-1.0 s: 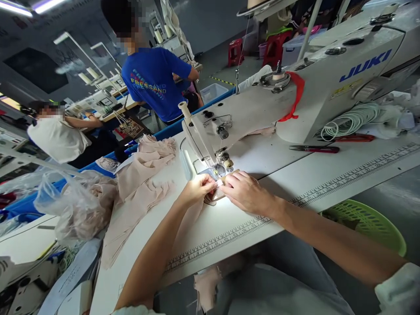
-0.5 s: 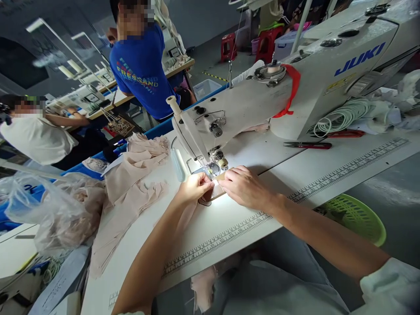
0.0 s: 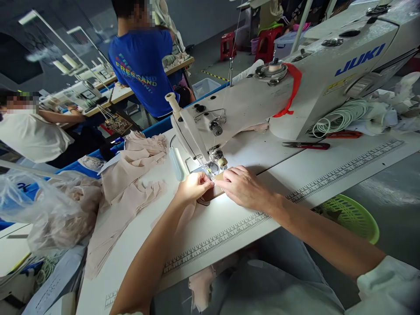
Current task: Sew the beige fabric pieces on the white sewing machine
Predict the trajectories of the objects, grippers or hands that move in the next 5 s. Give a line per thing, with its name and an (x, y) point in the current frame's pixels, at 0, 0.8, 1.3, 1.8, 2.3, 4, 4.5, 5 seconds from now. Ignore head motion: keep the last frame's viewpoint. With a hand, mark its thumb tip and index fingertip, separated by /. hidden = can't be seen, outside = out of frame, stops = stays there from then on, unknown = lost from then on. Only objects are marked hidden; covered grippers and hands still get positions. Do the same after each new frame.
small folded beige fabric piece: (213, 191) (217, 188) (220, 185) (222, 182) (221, 183) (207, 186) (209, 184) (205, 186)
sheer beige fabric panel: hidden (171, 215) (169, 209) (169, 208) (168, 209) hidden (157, 215) (153, 228)
right hand: (226, 185)/(222, 186) (224, 184)/(219, 184) (230, 176)/(227, 180) (221, 164)/(223, 167) (218, 161)/(221, 167) (221, 181)/(222, 184) (221, 174)/(218, 178) (222, 184)/(220, 185)

